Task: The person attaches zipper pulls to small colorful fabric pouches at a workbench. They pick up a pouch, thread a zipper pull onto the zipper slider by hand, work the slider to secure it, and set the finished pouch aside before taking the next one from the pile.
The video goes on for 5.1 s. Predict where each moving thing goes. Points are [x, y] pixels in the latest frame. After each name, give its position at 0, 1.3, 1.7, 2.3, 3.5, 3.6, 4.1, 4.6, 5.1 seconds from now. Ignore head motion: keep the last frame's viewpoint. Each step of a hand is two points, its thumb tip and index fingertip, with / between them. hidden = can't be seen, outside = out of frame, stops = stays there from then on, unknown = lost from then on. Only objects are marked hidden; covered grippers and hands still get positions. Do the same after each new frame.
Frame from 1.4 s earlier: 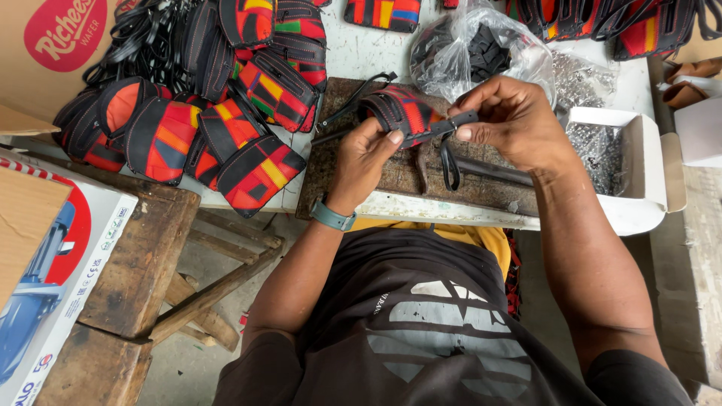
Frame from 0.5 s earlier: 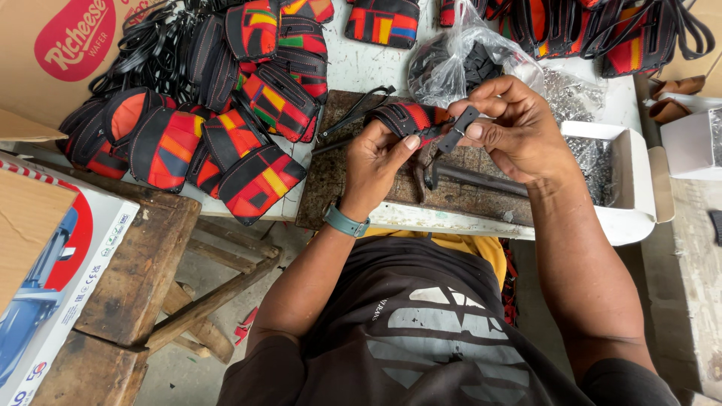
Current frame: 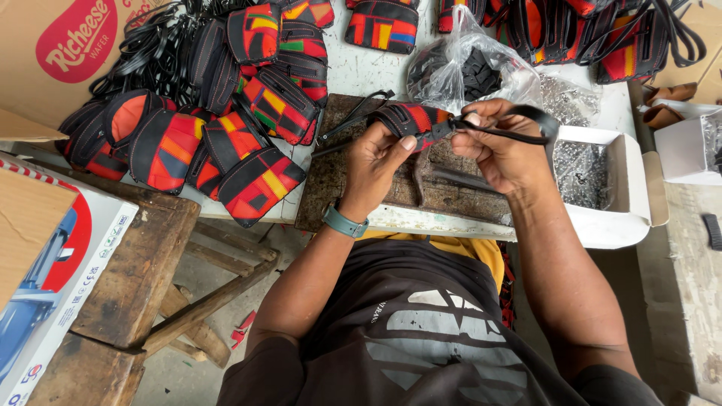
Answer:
red patterned zip pouch: [411, 121] [392, 120] stops
black wrist strap with metal ring: [513, 125] [460, 144] [448, 151] [408, 181] [447, 191] [447, 189] [410, 221] [418, 224] [448, 219]
small black leather tab: [441, 130] [449, 136] [442, 145] [476, 166] [451, 189] [450, 186] [453, 185] [452, 194] [452, 184]
left hand: [411, 140]/[413, 130] [445, 149]/[447, 145] [440, 166]/[444, 156] [419, 167]/[420, 150] [440, 201]/[444, 179] [441, 201]/[442, 180] [447, 201]/[443, 183] [447, 208]/[444, 191] [446, 195]/[450, 174]
right hand: [474, 116]/[470, 109] [460, 160]/[471, 145] [457, 161]/[466, 140] [467, 175]/[473, 168] [456, 195]/[473, 195] [455, 189]/[471, 191] [457, 188]/[472, 193] [453, 200]/[469, 195] [460, 198]/[470, 189]

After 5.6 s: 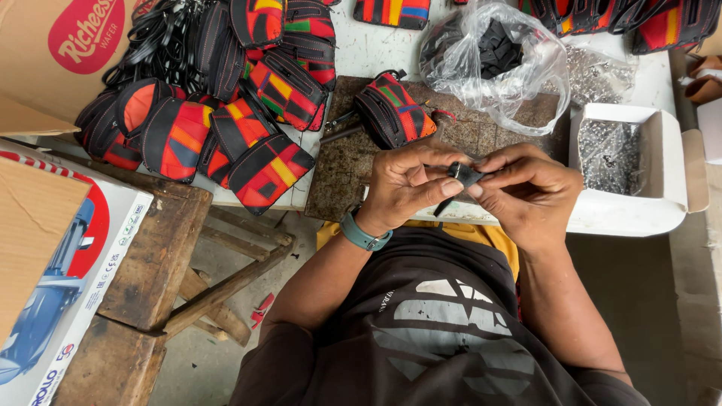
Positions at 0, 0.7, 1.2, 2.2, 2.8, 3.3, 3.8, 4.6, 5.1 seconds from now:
red patterned zip pouch: [394, 109] [394, 109] [394, 109] [424, 113] [415, 112] [422, 130] [421, 132] [443, 131] [425, 132]
black wrist strap with metal ring: [444, 204] [455, 199] [437, 219] [534, 184] [516, 187] [514, 191] [512, 188] [475, 212] [463, 214]
small black leather tab: [466, 176] [457, 176] [452, 182] [457, 141] [450, 139] [439, 149] [436, 154] [443, 168] [422, 167]
left hand: [453, 184]/[456, 159] [456, 192]/[462, 164] [448, 192]/[444, 181] [427, 136]/[434, 131] [424, 155]/[427, 144] [415, 145]/[428, 137] [420, 151]/[432, 148] [438, 161]/[443, 152] [417, 162]/[420, 156]
right hand: [469, 187]/[484, 182] [471, 189]/[483, 181] [468, 193]/[469, 173] [466, 145]/[478, 123] [455, 156]/[462, 134] [447, 165]/[456, 136] [443, 170]/[458, 127] [473, 186]/[490, 143] [635, 112]/[642, 115]

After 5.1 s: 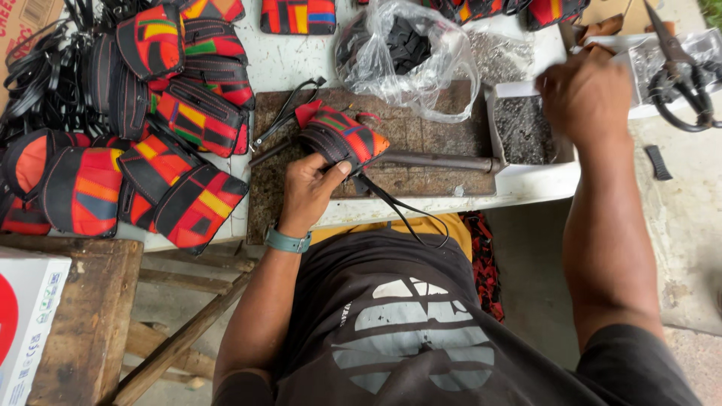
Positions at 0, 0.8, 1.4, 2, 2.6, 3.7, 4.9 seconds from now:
red patterned zip pouch: [344, 139] [363, 136] [371, 129] [384, 120] [383, 128] [369, 107] [348, 129]
black wrist strap with metal ring: [403, 210] [417, 190] [382, 205] [418, 211] [431, 225] [430, 208] [439, 214]
small black leather tab: [353, 171] [367, 169] [364, 151] [383, 158] [392, 153] [379, 143] [399, 168]
left hand: [347, 168]/[350, 161] [353, 151]/[359, 140] [360, 142]/[359, 150] [372, 140]/[368, 154] [384, 146]/[374, 155] [369, 135]/[365, 137] [390, 176]/[388, 172]
right hand: [538, 85]/[545, 86] [519, 134]/[522, 125] [526, 132]/[526, 131] [542, 94]/[539, 99] [423, 140]/[421, 128] [418, 131]/[419, 122] [404, 170]/[396, 144]

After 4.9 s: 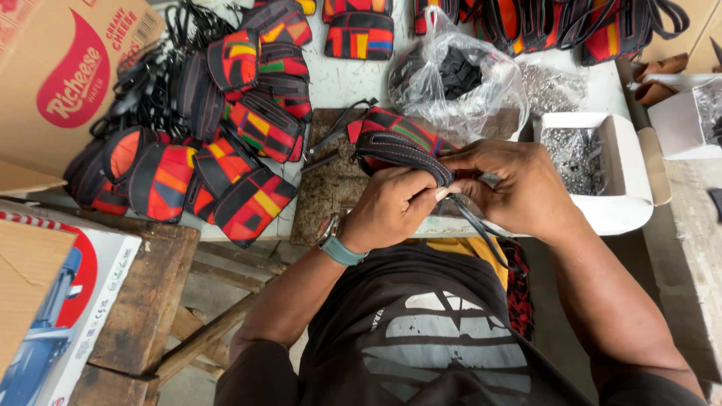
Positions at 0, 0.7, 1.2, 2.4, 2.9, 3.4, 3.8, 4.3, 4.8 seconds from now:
red patterned zip pouch: [404, 144] [410, 155] [405, 159] [387, 179] [376, 183] [394, 161] [388, 159] [425, 140] [440, 153]
black wrist strap with metal ring: [483, 230] [485, 76] [393, 77] [360, 95] [351, 108] [365, 93] [364, 90] [403, 64] [409, 85]
small black leather tab: [447, 184] [399, 132] [404, 136] [368, 167] [356, 169] [378, 152] [368, 135] [408, 137] [423, 141]
left hand: [438, 190]/[435, 186] [386, 145]/[400, 141] [393, 146]/[401, 147] [373, 174]/[366, 177] [358, 179]/[356, 177] [379, 165]/[376, 166] [369, 146]/[369, 149] [402, 149]/[401, 148] [420, 153]/[418, 152]
right hand: [451, 186]/[446, 161] [433, 161]/[446, 147] [432, 152]/[419, 138] [510, 103]/[517, 103] [589, 146]/[591, 138] [573, 155]/[577, 162] [582, 149]/[587, 165] [575, 164]/[583, 156] [478, 166]/[483, 171]

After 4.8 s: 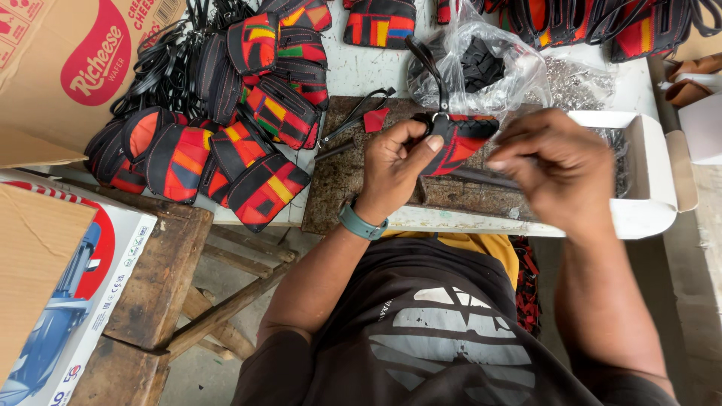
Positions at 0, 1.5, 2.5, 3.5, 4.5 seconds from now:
red patterned zip pouch: [458, 142] [424, 150] [441, 250] [322, 244] [337, 254]
black wrist strap with metal ring: [430, 70] [420, 97] [484, 186] [392, 229] [390, 242]
small black leather tab: [441, 129] [455, 164] [446, 204] [341, 228] [335, 233]
metal rivet punch: [335, 150] [335, 150] [335, 150] [310, 147] [327, 229]
rusty claw hammer: [476, 176] [476, 176] [476, 176] [476, 176] [458, 175]
left hand: [437, 141]/[435, 140] [447, 180]/[445, 172] [433, 205]/[435, 207] [322, 158]/[312, 151] [334, 237]/[334, 226]
right hand: [497, 156]/[502, 161] [456, 170]/[483, 128] [465, 276]/[464, 227] [351, 257]/[342, 246] [444, 195]/[461, 175]

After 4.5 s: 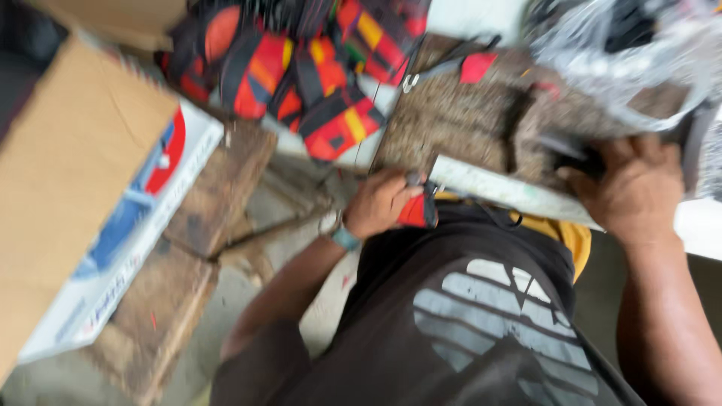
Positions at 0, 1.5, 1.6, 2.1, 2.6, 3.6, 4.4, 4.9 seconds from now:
red patterned zip pouch: [416, 209] [422, 214] [422, 215] [420, 212] [404, 215] [398, 201] [410, 201] [412, 205]
black wrist strap with metal ring: [479, 209] [482, 212] [488, 212] [474, 202] [485, 201] [425, 146] hidden hidden
metal rivet punch: [413, 179] [417, 186] [416, 184] [410, 187] [426, 149] [334, 143] [396, 168] [405, 182]
left hand: [417, 190]/[419, 178] [421, 195]/[422, 183] [421, 195]/[423, 184] [418, 190]/[418, 178] [437, 171]/[436, 167] [343, 150]/[348, 145] [407, 178]/[406, 168] [407, 192]/[411, 179]
right hand: [557, 170]/[587, 152] [568, 158]/[581, 128] [532, 198]/[549, 162] [448, 163]/[436, 145] [430, 236]/[432, 220] [419, 234]/[396, 211] [414, 231]/[404, 220] [410, 233]/[406, 223]

